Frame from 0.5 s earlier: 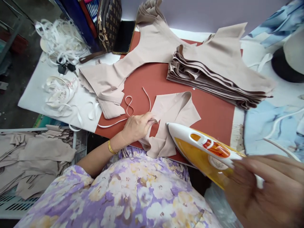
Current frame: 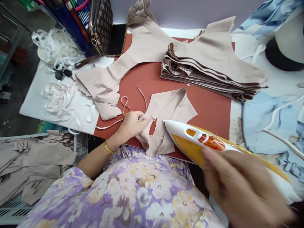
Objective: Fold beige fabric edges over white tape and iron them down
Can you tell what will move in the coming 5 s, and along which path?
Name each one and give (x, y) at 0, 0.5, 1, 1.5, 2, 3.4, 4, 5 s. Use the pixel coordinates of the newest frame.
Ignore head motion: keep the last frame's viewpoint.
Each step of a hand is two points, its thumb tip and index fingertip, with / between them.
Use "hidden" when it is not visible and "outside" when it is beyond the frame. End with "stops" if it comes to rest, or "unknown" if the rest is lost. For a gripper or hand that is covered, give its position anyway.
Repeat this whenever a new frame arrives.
left hand: (150, 119)/(144, 124) (150, 120)/(144, 125) (151, 120)/(144, 124) (150, 120)/(145, 124) (151, 121)/(145, 126) (144, 118)/(144, 118) (143, 118)/(143, 117) (143, 118)/(145, 116)
right hand: (194, 158)/(192, 146) (156, 139)/(154, 131) (157, 136)/(154, 125) (159, 135)/(154, 124) (158, 135)/(153, 123) (157, 133)/(153, 124) stops

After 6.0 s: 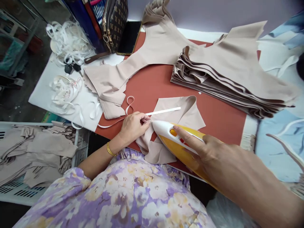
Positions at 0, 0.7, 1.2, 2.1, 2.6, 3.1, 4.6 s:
yellow and white iron: (195, 149) (195, 138) (196, 134) (195, 133) (205, 141) (208, 133) outside
beige fabric piece: (173, 118) (178, 111) (179, 109) (179, 108) (180, 111) (182, 107) (170, 125)
long white tape: (130, 106) (137, 94) (139, 92) (138, 90) (140, 95) (145, 89) (137, 107)
left hand: (147, 122)/(149, 120) (161, 130)/(160, 120) (160, 127)/(159, 117) (161, 122)/(161, 111) (165, 134)/(165, 120) (159, 122)/(158, 116) (153, 120)/(157, 116)
right hand: (202, 151)/(176, 129) (195, 142)/(165, 121) (192, 136)/(163, 117) (186, 130)/(165, 110) (194, 139)/(166, 122) (188, 135)/(161, 115) (245, 151)/(248, 141)

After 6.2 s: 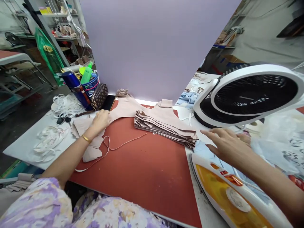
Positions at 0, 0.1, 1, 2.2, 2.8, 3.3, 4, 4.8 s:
beige fabric piece: (114, 114) (109, 118) (116, 155) (138, 162) (139, 154) (139, 162) (139, 159) (142, 157)
left hand: (111, 119)/(111, 115) (102, 125)/(101, 122) (108, 195)/(110, 199) (117, 138)/(114, 137) (129, 125)/(127, 125) (141, 157)/(142, 154) (149, 133)/(146, 134) (144, 132)/(140, 134)
right hand: (208, 142)/(199, 133) (203, 149)/(196, 142) (127, 123)/(124, 127) (168, 151)/(170, 149) (178, 151)/(177, 145) (147, 173)/(147, 170) (199, 136)/(198, 137) (191, 129)/(198, 130)

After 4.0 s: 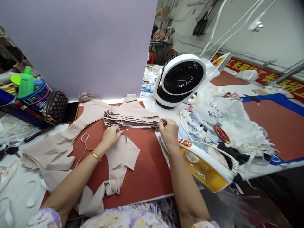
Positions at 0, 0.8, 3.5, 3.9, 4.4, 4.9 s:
yellow and white iron: (202, 162) (202, 162) (171, 193) (165, 192) (164, 191) (164, 189)
long white tape: (85, 142) (85, 142) (98, 139) stops
left hand: (121, 131)/(120, 133) (115, 132)/(112, 136) (130, 167)/(130, 169) (125, 167)/(125, 168) (120, 164)/(121, 165) (119, 166)/(120, 167)
right hand: (159, 120)/(160, 120) (155, 116)/(160, 115) (183, 197)/(160, 174) (178, 198)/(153, 173) unknown

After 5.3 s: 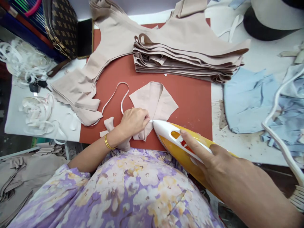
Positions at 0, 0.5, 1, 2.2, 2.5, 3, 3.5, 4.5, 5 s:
yellow and white iron: (196, 151) (206, 151) (197, 146) (183, 138) (175, 136) (168, 143) hidden hidden (250, 136)
beige fabric piece: (150, 108) (150, 108) (151, 107) (147, 109) (147, 108) (145, 108) (142, 111) (147, 112) (146, 111)
long white tape: (123, 85) (123, 86) (123, 87) (123, 97) (122, 97) (122, 97) (105, 107) stops
left hand: (147, 119)/(147, 119) (146, 117)/(146, 118) (145, 118)/(145, 119) (132, 118)/(132, 119) (131, 117)/(132, 119) (133, 121)/(132, 122) (102, 104)/(99, 98) (134, 111)/(135, 109) (136, 114)/(138, 110)
right hand: (212, 158)/(183, 132) (218, 155)/(201, 133) (212, 153)/(191, 128) (204, 140)/(168, 122) (193, 138)/(161, 120) (185, 147)/(157, 124) unknown

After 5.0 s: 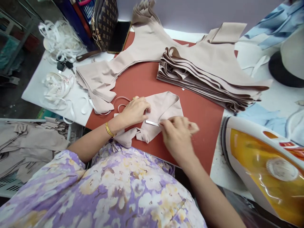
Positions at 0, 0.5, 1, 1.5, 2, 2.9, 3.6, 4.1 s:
beige fabric piece: (157, 115) (157, 113) (157, 115) (160, 117) (157, 119) (151, 118) (160, 117) (159, 128)
short white tape strip: (153, 124) (151, 122) (153, 125) (178, 155) hidden hidden hidden hidden
left hand: (146, 115)/(149, 113) (146, 115)/(149, 113) (145, 114)/(148, 112) (154, 119)/(158, 123) (125, 128)/(131, 123) (115, 129)/(112, 126) (159, 129)/(164, 116) (143, 146)/(142, 148)
right hand: (167, 124)/(165, 126) (150, 120)/(150, 123) (159, 132)/(159, 135) (184, 166)/(186, 170) (184, 173)/(183, 172) (148, 145)/(141, 138) (171, 122)/(176, 122) (187, 160)/(204, 149)

